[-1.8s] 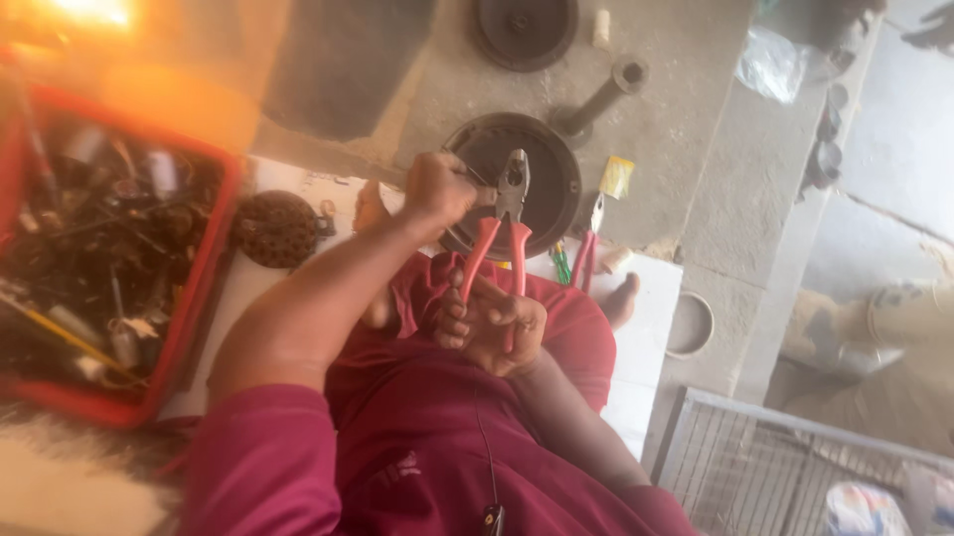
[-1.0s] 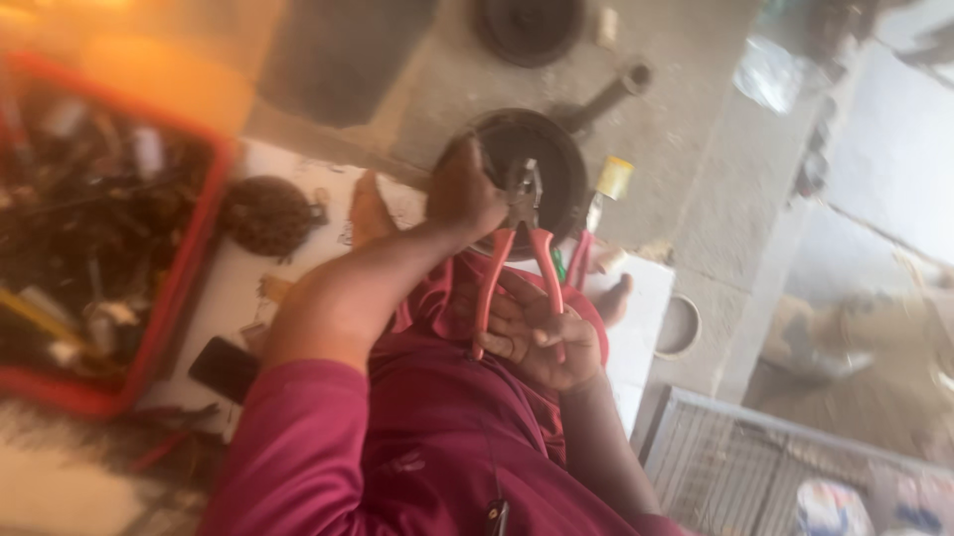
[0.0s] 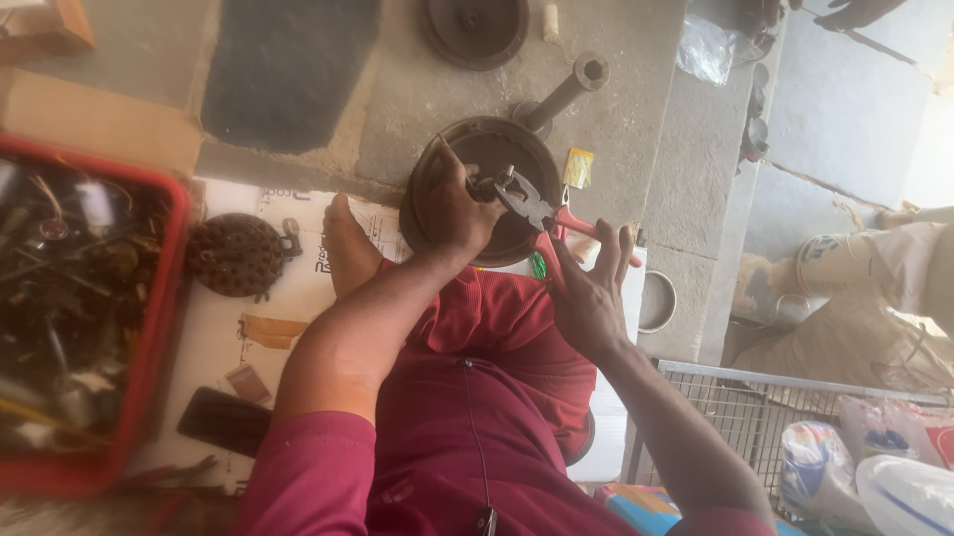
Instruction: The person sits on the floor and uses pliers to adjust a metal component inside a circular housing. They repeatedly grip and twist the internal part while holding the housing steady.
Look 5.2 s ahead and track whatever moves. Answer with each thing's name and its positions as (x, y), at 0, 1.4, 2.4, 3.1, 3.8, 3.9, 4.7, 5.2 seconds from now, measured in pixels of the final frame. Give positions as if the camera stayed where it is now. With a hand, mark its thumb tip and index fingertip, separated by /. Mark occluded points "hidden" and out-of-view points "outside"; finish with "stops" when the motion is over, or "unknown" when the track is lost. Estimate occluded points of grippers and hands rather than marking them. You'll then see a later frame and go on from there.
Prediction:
large pliers with salmon-red handles: (556, 223) (508, 243) (499, 243) (494, 233) (466, 211) (466, 216) (499, 218) (503, 229)
round maroon metal housing: (481, 191) (416, 202) (394, 221) (393, 243) (367, 216) (365, 220) (419, 220) (415, 241)
metal puller bolt with thin crossbar: (502, 180) (487, 179) hidden (440, 191) (399, 161) (396, 161) (439, 174) (449, 204)
left hand: (512, 200)/(441, 140) (447, 213)/(440, 181) (434, 220)/(412, 177) (422, 234)/(395, 192) (417, 196)/(401, 183) (407, 188)/(394, 180) (453, 196)/(454, 182) (446, 235)/(459, 209)
right hand: (555, 281)/(539, 241) (515, 304)/(536, 254) (517, 292)/(523, 271) (529, 277)/(525, 233) (497, 267)/(506, 227) (508, 269)/(513, 233) (523, 251)/(549, 225) (511, 250)/(536, 210)

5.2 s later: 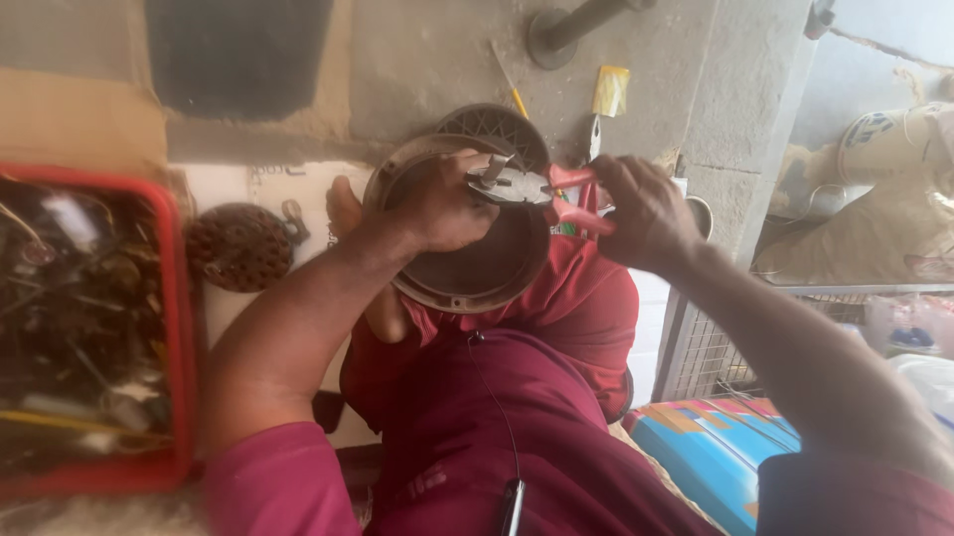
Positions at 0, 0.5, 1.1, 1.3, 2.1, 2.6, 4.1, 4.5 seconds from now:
large pliers with salmon-red handles: (556, 195) (558, 211) (563, 214) (558, 210) (535, 185) (538, 183) (554, 186) (570, 190)
round maroon metal housing: (459, 223) (461, 226) (478, 210) (473, 212) (468, 177) stops
metal puller bolt with thin crossbar: (490, 171) (491, 179) (494, 167) (493, 169) (474, 145) (473, 144) (486, 136) (488, 143)
left hand: (492, 209)/(502, 175) (495, 199)/(507, 168) (514, 198)/(513, 173) (506, 187)/(528, 167) (485, 164)/(499, 153) (511, 164)/(517, 132) (514, 185)/(504, 181) (516, 180)/(521, 180)
right hand: (567, 217)/(595, 170) (596, 235)/(591, 180) (594, 250)/(586, 214) (563, 231)/(615, 177) (547, 233)/(605, 174) (554, 233)/(603, 169) (589, 254)/(582, 183) (608, 249)/(569, 214)

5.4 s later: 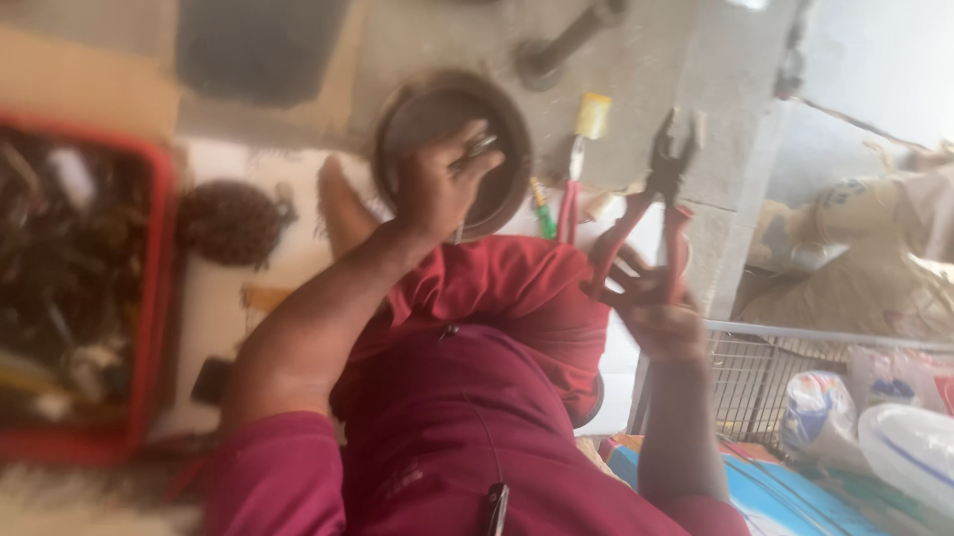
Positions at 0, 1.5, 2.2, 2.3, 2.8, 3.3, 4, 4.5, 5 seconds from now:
large pliers with salmon-red handles: (656, 208) (741, 205) (606, 260) (600, 262) (590, 266) (591, 262) (644, 244) (521, 244) (501, 210)
round maroon metal housing: (452, 155) (515, 201) (452, 134) (450, 136) (450, 146) (454, 140) (490, 136) (490, 147) (490, 147)
metal puller bolt with thin crossbar: (477, 147) (524, 164) hidden hidden hidden hidden (490, 112) (496, 133) (500, 130)
left hand: (497, 157)/(483, 129) (532, 190)/(532, 172) (393, 95)/(419, 111) (393, 94)/(419, 107) (390, 111)/(411, 114) (403, 113)/(419, 116) (509, 125)/(500, 105) (506, 142)/(497, 117) (501, 139)/(498, 121)
right hand: (646, 326)/(650, 236) (680, 253)/(723, 180) (593, 296)/(599, 246) (590, 301)/(597, 247) (589, 307)/(592, 249) (590, 302)/(589, 246) (637, 314)/(623, 278) (531, 323)/(519, 300) (511, 307)/(500, 266)

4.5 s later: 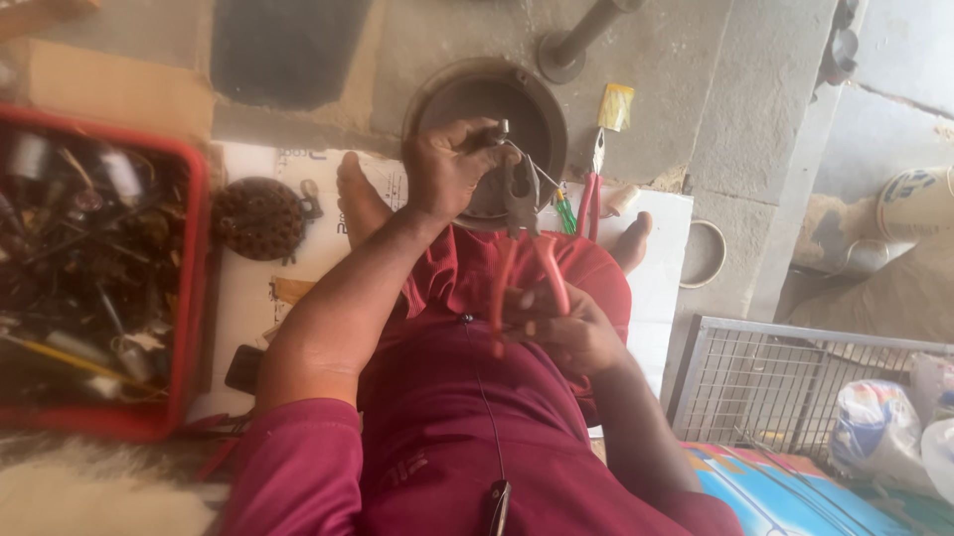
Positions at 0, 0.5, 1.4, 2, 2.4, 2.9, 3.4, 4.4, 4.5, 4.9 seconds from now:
large pliers with salmon-red handles: (525, 247) (501, 213) (491, 220) (490, 219) (496, 233) (488, 231) (482, 237) (491, 254) (487, 251) (477, 227)
metal puller bolt with thin crossbar: (498, 138) (502, 135) (503, 148) (492, 145) (494, 160) (494, 170) (486, 169) (476, 187) (477, 183) (482, 158)
left hand: (508, 146)/(499, 122) (504, 144)/(501, 126) (501, 141)/(502, 130) (455, 190)/(456, 174) (515, 269)/(528, 184) (520, 245)/(551, 177) (517, 242)/(544, 186) (483, 240)/(522, 222) (494, 246)/(519, 224) (479, 233)/(390, 164)
right hand: (536, 326)/(524, 303) (514, 310)/(501, 269) (473, 301)/(444, 269) (491, 307)/(453, 275) (504, 310)/(456, 288) (478, 314)/(444, 288) (481, 321)/(438, 295) (509, 338)/(463, 314) (503, 333)/(453, 311) (476, 317)/(430, 284)

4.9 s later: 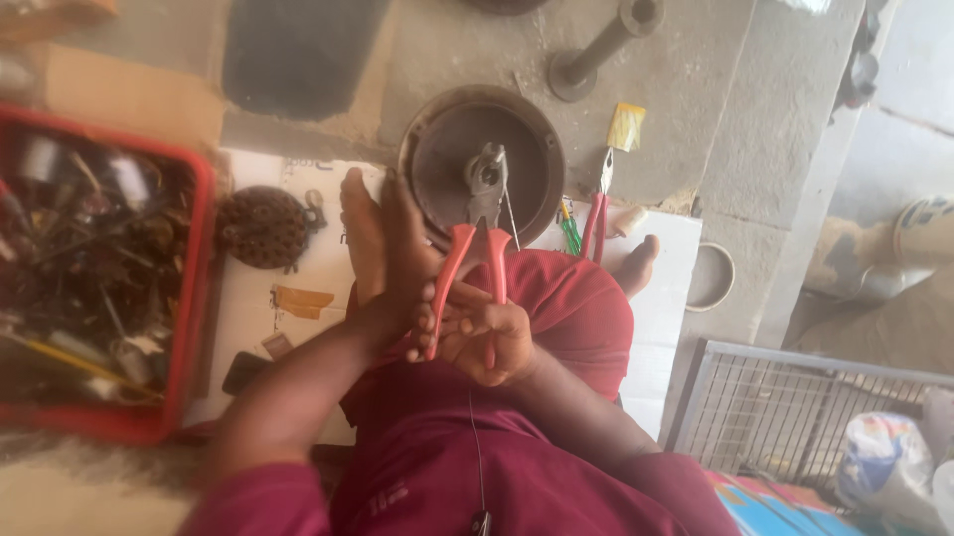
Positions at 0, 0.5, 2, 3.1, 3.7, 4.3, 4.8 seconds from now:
large pliers with salmon-red handles: (480, 240) (504, 249) (543, 160) (405, 133) (426, 129) (407, 120) (415, 123)
round maroon metal housing: (481, 167) (486, 183) (513, 242) (420, 208) (435, 206) (425, 195) (425, 197)
metal puller bolt with thin crossbar: (489, 170) (498, 178) (516, 239) (424, 207) (439, 203) (429, 192) (432, 194)
left hand: (483, 245)/(396, 170) (464, 219)/(431, 170) (484, 259)/(429, 202) (413, 230)/(393, 220) (421, 224)/(368, 209) (420, 221)/(376, 212) (422, 222)/(373, 215)
right hand: (473, 331)/(428, 294) (526, 345)/(463, 298) (630, 48)/(536, 55) (402, 38)/(348, 24) (412, 40)/(348, 21) (382, 35)/(329, 23) (387, 34)/(332, 20)

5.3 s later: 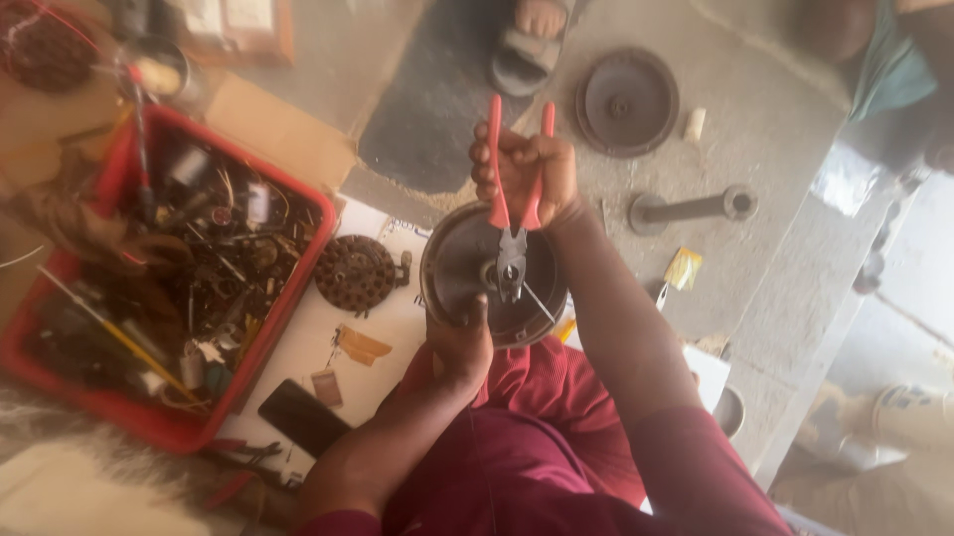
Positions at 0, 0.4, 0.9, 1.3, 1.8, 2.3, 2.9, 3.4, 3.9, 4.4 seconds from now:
round maroon metal housing: (495, 274) (496, 277) (498, 283) (497, 278) (494, 275) (500, 276) (503, 280) (501, 274) (510, 257) (516, 250)
metal puller bolt with thin crossbar: (508, 274) (509, 276) (511, 281) (509, 278) (509, 277) (511, 276) (515, 274) (509, 265) (509, 248) (514, 245)
left hand: (483, 298)/(438, 279) (486, 306)/(441, 280) (486, 316)/(442, 283) (487, 311)/(437, 281) (487, 304)/(442, 279) (488, 303)/(439, 272) (470, 299)/(447, 274) (470, 293)/(444, 268) (547, 278)/(430, 261) (578, 275)/(447, 264)
right hand: (526, 152)/(485, 131) (524, 156)/(480, 135) (533, 161)/(484, 142) (526, 159)/(481, 143) (527, 156)/(483, 139) (515, 154)/(462, 154) (502, 163)/(479, 154) (562, 213)/(550, 206) (574, 287)/(568, 277) (578, 303)/(565, 271)

